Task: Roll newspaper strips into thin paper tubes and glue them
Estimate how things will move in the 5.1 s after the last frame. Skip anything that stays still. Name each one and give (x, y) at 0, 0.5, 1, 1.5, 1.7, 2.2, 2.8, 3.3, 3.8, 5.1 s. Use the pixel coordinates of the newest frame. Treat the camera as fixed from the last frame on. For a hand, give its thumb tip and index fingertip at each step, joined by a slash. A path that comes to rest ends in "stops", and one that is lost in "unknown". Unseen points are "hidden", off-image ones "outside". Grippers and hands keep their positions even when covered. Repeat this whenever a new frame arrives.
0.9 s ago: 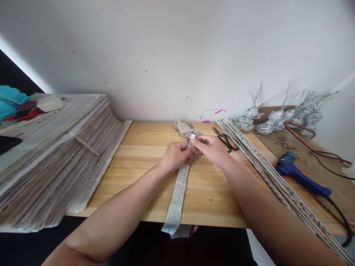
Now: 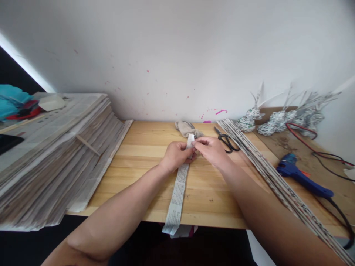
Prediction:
left hand: (201, 147)/(196, 153) (200, 146)/(199, 152) (201, 149)/(195, 150) (201, 149)/(199, 150) (201, 149)/(198, 153) (203, 148)/(201, 153) (203, 151)/(203, 156) (206, 153)/(205, 157) (204, 152)/(204, 159) (208, 156)/(205, 163)
right hand: (192, 143)/(191, 146) (189, 142)/(192, 144) (190, 142)/(193, 144) (190, 141)/(195, 144) (190, 141)/(195, 144) (191, 141)/(193, 145) (192, 139)/(196, 144) (194, 137)/(198, 144) stops

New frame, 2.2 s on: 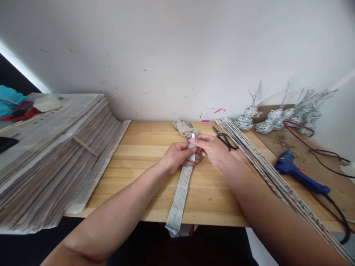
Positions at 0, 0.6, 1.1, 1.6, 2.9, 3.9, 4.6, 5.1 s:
left hand: (201, 147)/(200, 153) (202, 150)/(202, 155) (204, 151)/(203, 156) (203, 151)/(203, 158) (207, 155)/(204, 162) stops

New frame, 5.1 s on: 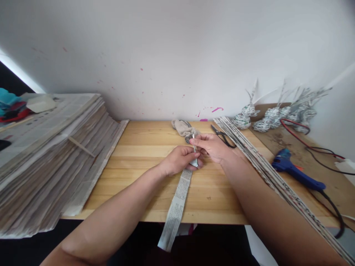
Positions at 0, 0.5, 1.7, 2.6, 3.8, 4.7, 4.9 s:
newspaper strip rolled into a thin tube: (183, 185) (183, 184) (183, 184) (183, 181) (185, 179) stops

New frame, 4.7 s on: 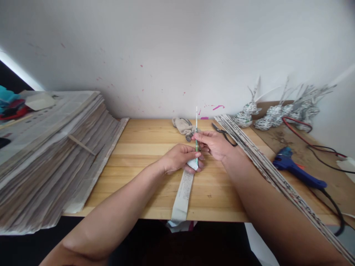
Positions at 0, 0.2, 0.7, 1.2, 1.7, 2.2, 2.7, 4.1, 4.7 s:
right hand: (194, 134)/(193, 140) (195, 134)/(192, 139) (193, 136)/(190, 141) (195, 137)/(193, 143) (197, 134)/(192, 140) (191, 135)/(198, 140) (191, 135)/(193, 141) (199, 128)/(198, 135) (197, 134)/(199, 138)

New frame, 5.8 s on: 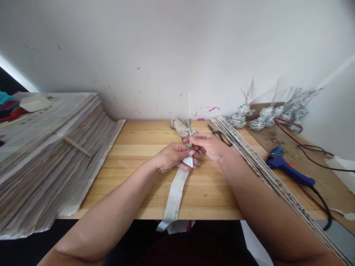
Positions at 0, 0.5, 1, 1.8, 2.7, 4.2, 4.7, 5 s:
newspaper strip rolled into a thin tube: (184, 171) (185, 171) (185, 171) (184, 173) (187, 170) (180, 156) (180, 156) (188, 160)
left hand: (199, 152)/(199, 157) (199, 154)/(201, 159) (200, 155)/(200, 159) (199, 156)/(200, 160) (200, 157)/(201, 162) (182, 131)/(184, 135) (185, 134)/(186, 139) (194, 146)/(196, 150)
right hand: (188, 138)/(184, 142) (191, 138)/(187, 141) (190, 137)/(186, 143) (193, 132)/(189, 138) (194, 132)/(192, 138) (181, 143)/(185, 145) (188, 141)/(191, 146) (193, 131)/(190, 140)

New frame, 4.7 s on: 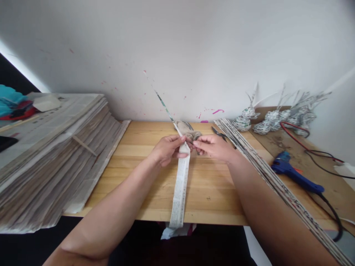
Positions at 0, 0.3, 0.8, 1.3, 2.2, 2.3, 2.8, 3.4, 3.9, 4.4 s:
newspaper strip rolled into a thin tube: (184, 158) (192, 162) (195, 167) (195, 168) (194, 169) (193, 168) (190, 166) (193, 170) (192, 171) (195, 176)
left hand: (189, 137)/(190, 141) (198, 148)/(200, 153) (204, 155)/(204, 161) (206, 159)/(206, 164) (206, 162)/(205, 168) (206, 163)/(203, 169) (204, 160)/(200, 166) (205, 165)/(204, 169) (204, 168)/(202, 170) (207, 169)/(208, 169)
right hand: (192, 143)/(195, 149) (197, 133)/(193, 142) (196, 139)/(186, 144) (196, 138)/(193, 143) (197, 136)/(195, 142) (196, 135)/(196, 141) (195, 138)/(191, 142) (200, 133)/(195, 138) (198, 134)/(198, 139) (201, 132)/(196, 140)

